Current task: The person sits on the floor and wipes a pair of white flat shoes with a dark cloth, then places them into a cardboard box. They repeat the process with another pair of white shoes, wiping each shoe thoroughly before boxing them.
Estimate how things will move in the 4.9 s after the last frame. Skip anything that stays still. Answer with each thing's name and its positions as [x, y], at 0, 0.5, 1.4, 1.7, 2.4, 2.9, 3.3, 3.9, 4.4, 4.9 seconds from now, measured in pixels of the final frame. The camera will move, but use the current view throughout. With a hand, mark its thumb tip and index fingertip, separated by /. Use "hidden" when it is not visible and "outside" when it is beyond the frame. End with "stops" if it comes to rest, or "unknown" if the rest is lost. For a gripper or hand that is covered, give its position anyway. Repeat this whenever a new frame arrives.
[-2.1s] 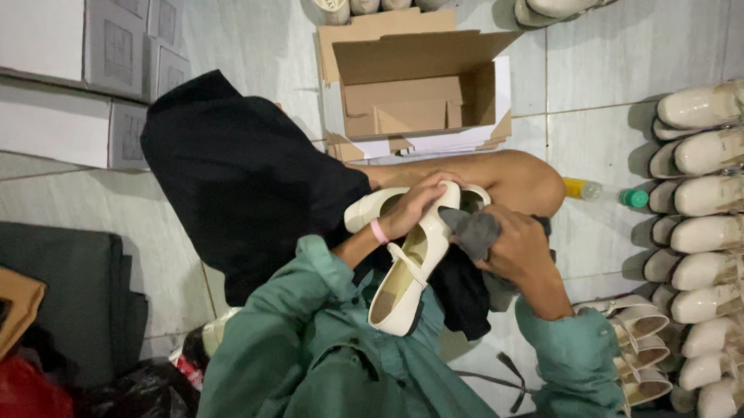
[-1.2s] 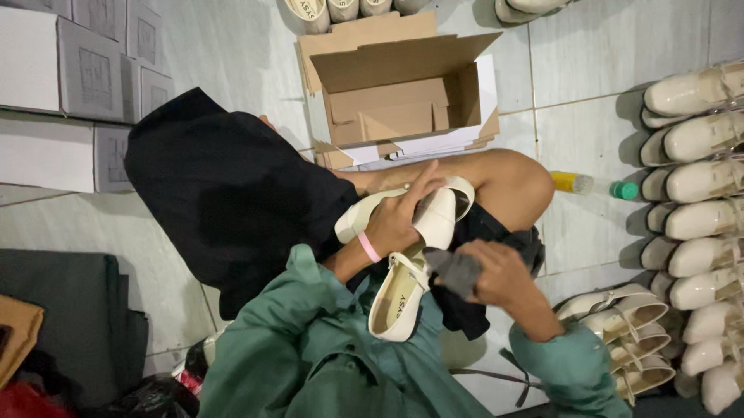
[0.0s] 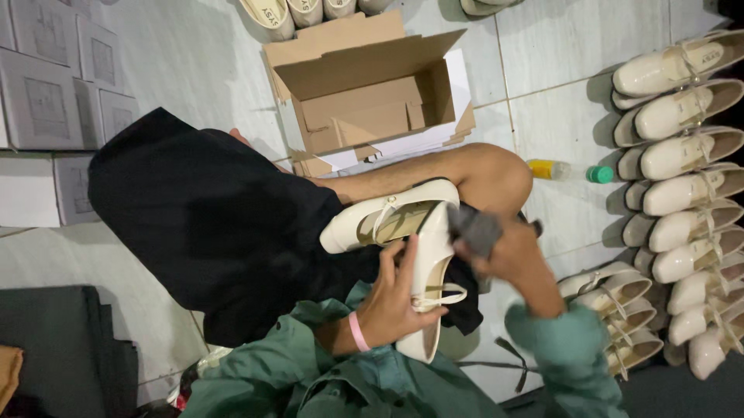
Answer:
white strapped flat shoe: [429, 279] [430, 269] [410, 272] [439, 220] [435, 229] [447, 239] [449, 246] [382, 205] [386, 219] [386, 225]
dark grey cloth: [475, 231] [472, 228] [470, 236] [491, 236] [473, 245] [461, 270] [478, 271] [481, 239] [421, 271] [432, 251]
left hand: [442, 317]/[410, 236] [435, 301]/[420, 215] [429, 268]/[429, 188] [429, 223]/[437, 178] [440, 236]/[430, 204] [434, 245]/[436, 231] [435, 249]/[441, 236] [382, 192]/[390, 161] [388, 196]/[396, 166] [396, 204]/[405, 174]
right hand: [450, 254]/[464, 234] [453, 249]/[470, 228] [454, 260]/[464, 233] [458, 232]/[488, 219] [448, 236]/[468, 235] [450, 256]/[461, 243] [458, 246]/[475, 235] [450, 244]/[470, 226] [405, 289]/[423, 265] [406, 260]/[429, 245]

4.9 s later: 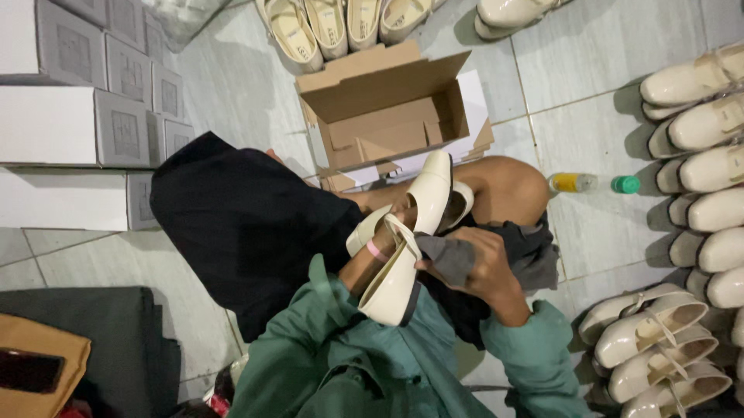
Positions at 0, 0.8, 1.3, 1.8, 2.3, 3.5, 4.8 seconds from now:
white strapped flat shoe: [409, 238] [413, 233] [430, 223] [412, 177] [434, 176] [434, 193] [417, 191]
dark grey cloth: [450, 258] [444, 281] [482, 300] [495, 275] [455, 263] [454, 286] [458, 283]
left hand: [418, 217]/[427, 190] [419, 204]/[423, 177] [407, 195]/[402, 165] [406, 179]/[375, 153] [423, 183]/[409, 149] [405, 173]/[415, 146] [379, 174]/[387, 152]
right hand: [425, 267]/[446, 252] [432, 296]/[451, 263] [453, 292]/[478, 272] [474, 264]/[502, 271] [437, 272]/[472, 270] [432, 283]/[463, 265] [439, 278]/[473, 266]

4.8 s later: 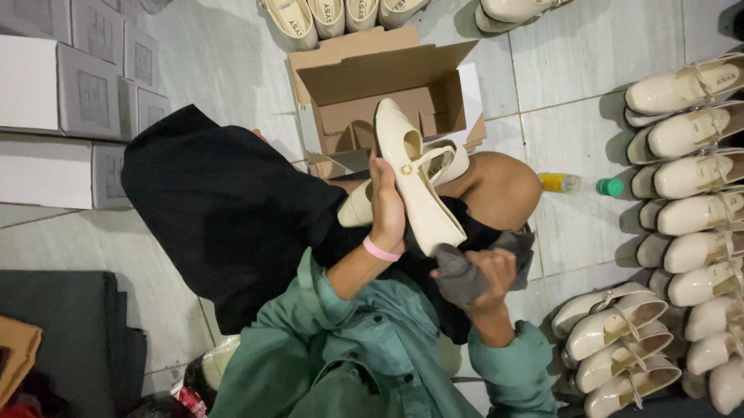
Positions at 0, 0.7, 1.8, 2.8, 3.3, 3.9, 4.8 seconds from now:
white strapped flat shoe: [415, 180] [410, 173] [422, 176] [391, 230] [353, 218] [300, 214] [295, 192]
white strapped flat shoe: [363, 202] [363, 202] [363, 202] [363, 202] [363, 202] [433, 184] [403, 182]
dark grey cloth: [460, 276] [457, 271] [488, 278] [548, 279] [572, 312] stops
left hand: [378, 160]/[386, 138] [372, 160]/[375, 138] [383, 160]/[436, 164] [372, 226]/[379, 201] [358, 241]/[357, 202] [310, 239]/[297, 200] [282, 208]/[309, 180]
right hand: [433, 270]/[468, 259] [433, 268]/[461, 259] [462, 285]/[479, 267] [551, 288]/[569, 307] [516, 269]/[531, 271] [443, 173]/[454, 134] [381, 277]/[383, 273]

